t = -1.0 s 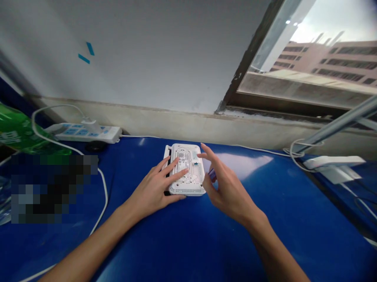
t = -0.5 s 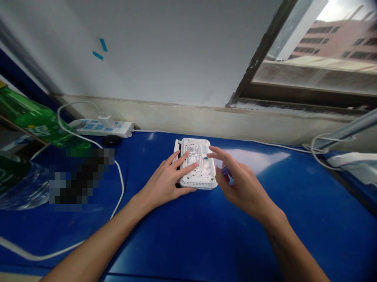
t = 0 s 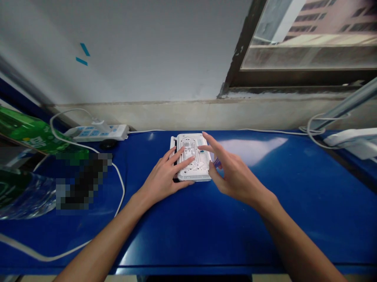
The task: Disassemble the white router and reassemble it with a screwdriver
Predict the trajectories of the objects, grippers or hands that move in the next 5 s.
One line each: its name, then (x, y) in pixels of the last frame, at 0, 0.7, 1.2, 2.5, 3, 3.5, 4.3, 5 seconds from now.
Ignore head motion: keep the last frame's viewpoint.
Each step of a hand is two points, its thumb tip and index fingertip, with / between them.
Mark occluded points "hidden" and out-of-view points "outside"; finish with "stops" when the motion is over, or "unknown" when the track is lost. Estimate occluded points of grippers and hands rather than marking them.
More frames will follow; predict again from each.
right hand: (211, 165)/(204, 134) (206, 161)/(202, 154) (214, 165)/(187, 149) (213, 163)/(193, 154) (214, 165)/(194, 155) (213, 162)/(192, 153) (210, 164)/(195, 155) (211, 163)/(196, 156)

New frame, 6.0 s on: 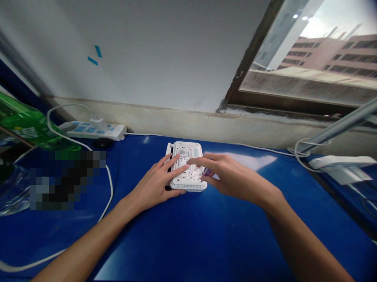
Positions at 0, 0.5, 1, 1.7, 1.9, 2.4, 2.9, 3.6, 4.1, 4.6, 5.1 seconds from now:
screwdriver with clear purple handle: (209, 173) (219, 163) (249, 167) (259, 164) (259, 164) (249, 164) (227, 166) (240, 164) (232, 167) (226, 164) (214, 177)
small red magnetizer ring: hidden hidden hidden hidden hidden hidden hidden (188, 156) (190, 156) (199, 166) (205, 177)
small black screw: hidden (205, 177) (218, 175) (222, 176) (219, 177) (219, 177) (219, 177) (219, 177) (219, 177) (219, 177) hidden
left hand: (182, 191)/(188, 166) (182, 196)/(187, 167) (222, 176)/(220, 177) (224, 178)/(223, 178) (212, 163)/(210, 147) (189, 186)/(212, 167) (206, 186)/(208, 161) (183, 152)/(181, 152) (193, 160)/(193, 157) (197, 172)/(204, 166) (200, 179)/(207, 168)
right hand: (206, 174)/(188, 163) (218, 167)/(205, 152) (247, 168)/(247, 153) (255, 163)/(256, 152) (254, 162)/(255, 152) (241, 165)/(241, 153) (226, 165)/(226, 159) (234, 161)/(238, 160) (226, 166)/(230, 161) (229, 169)/(230, 161) (214, 181)/(212, 175)

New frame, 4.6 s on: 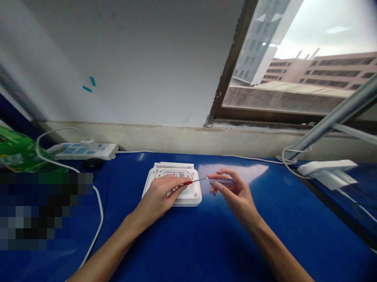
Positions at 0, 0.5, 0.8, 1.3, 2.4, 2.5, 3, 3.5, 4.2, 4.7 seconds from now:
white router body with circuit board: (173, 188) (173, 188) (173, 188) (173, 188) (173, 188) (173, 188) (173, 188) (170, 188) (175, 187) (175, 199)
white vented router cover: (173, 185) (173, 185) (173, 185) (173, 185) (173, 185) (173, 185) (173, 185) (171, 185) (176, 182) (175, 193)
screwdriver with clear purple handle: (214, 179) (204, 193) (203, 196) (202, 204) (223, 193) (222, 194) (220, 195) (216, 194) (217, 191) (222, 199)
small red magnetizer ring: (188, 183) (194, 193) (194, 196) (195, 203) (218, 193) (218, 193) (214, 194) (211, 194) hidden hidden
left hand: (186, 188)/(193, 182) (190, 196)/(195, 184) (190, 199)/(194, 191) (193, 205)/(196, 190) (180, 208)/(186, 173) (180, 208)/(186, 173) (180, 209)/(187, 172) (178, 208)/(184, 171) (179, 201)/(182, 166) (178, 214)/(188, 178)
right hand: (216, 183)/(217, 175) (203, 197)/(201, 191) (200, 202)/(198, 196) (199, 211)/(196, 205) (222, 195)/(215, 193) (222, 195)/(215, 194) (217, 197)/(211, 197) (211, 195)/(208, 196) (211, 193)/(207, 192) (214, 201)/(211, 200)

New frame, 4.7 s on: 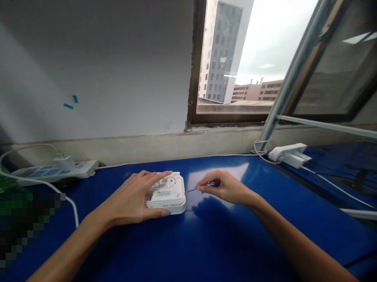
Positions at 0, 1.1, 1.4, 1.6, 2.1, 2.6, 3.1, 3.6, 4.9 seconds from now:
white router body with circuit board: (161, 196) (160, 204) (159, 205) (160, 204) (160, 206) (161, 201) (160, 196) (161, 196) (160, 201)
white vented router cover: (161, 190) (160, 198) (159, 200) (160, 199) (159, 199) (161, 196) (160, 191) (161, 190) (161, 195)
screwdriver with clear purple handle: (206, 186) (203, 187) (202, 188) (202, 188) (194, 180) (204, 185) (200, 180) (204, 176) (199, 203)
left hand: (165, 212)/(172, 173) (158, 233)/(176, 179) (157, 233)/(176, 179) (158, 233)/(175, 178) (150, 236)/(163, 181) (154, 221)/(159, 181) (150, 217)/(155, 179) (145, 222)/(151, 179) (155, 230)/(158, 185)
right hand: (199, 188)/(196, 190) (199, 189)/(196, 193) (198, 188)/(197, 194) (198, 189)/(198, 195) (196, 182)/(196, 188) (198, 184)/(197, 187) (194, 180)/(197, 183) (198, 178)/(198, 180) (196, 207)/(193, 212)

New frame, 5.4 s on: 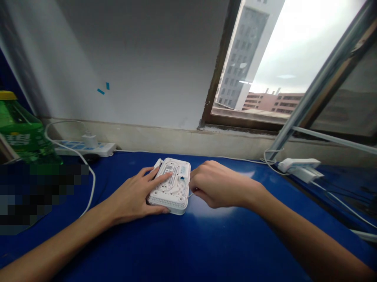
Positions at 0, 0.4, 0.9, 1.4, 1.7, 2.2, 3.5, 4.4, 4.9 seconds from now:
white router body with circuit board: (170, 189) (170, 188) (170, 188) (170, 188) (169, 188) (169, 188) (170, 190) (167, 186) (167, 196)
screwdriver with clear purple handle: (199, 190) (207, 198) (206, 199) (205, 200) (203, 199) (198, 195) (209, 180) (204, 189) (206, 197)
small red magnetizer ring: hidden hidden hidden (200, 200) hidden hidden (208, 179) (202, 187) (202, 189)
left hand: (167, 210)/(172, 172) (166, 210)/(172, 172) (164, 209)/(170, 172) (165, 208)/(171, 171) (166, 208)/(171, 172) (166, 208)/(171, 172) (169, 200)/(167, 162) (156, 202)/(165, 163) (155, 199)/(166, 163)
right hand: (198, 191)/(201, 196) (204, 200)/(198, 203) (199, 198)/(198, 204) (196, 203)/(192, 203) (198, 203)/(188, 199) (187, 192)/(189, 196) (206, 185)/(202, 179) (200, 191)/(197, 182) (199, 207)/(189, 179)

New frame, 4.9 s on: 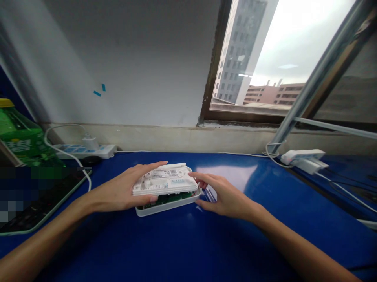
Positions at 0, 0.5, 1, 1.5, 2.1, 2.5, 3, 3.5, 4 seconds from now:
white vented router cover: (165, 180) (166, 176) (169, 166) (134, 163) (146, 182) (151, 178) (154, 177) (155, 178) (143, 167)
left hand: (156, 197)/(165, 162) (158, 186)/(165, 163) (150, 173)/(155, 158) (130, 145)/(123, 140) (141, 157)/(144, 151) (144, 157)/(144, 152) (146, 158)/(146, 152) (147, 159)/(146, 153) (136, 152)/(134, 145)
right hand: (199, 203)/(188, 176) (199, 188)/(191, 173) (199, 172)/(190, 169) (178, 172)/(173, 147) (165, 172)/(169, 171) (168, 168)/(166, 165) (173, 167)/(171, 167) (173, 168)/(175, 169) (181, 165)/(181, 165)

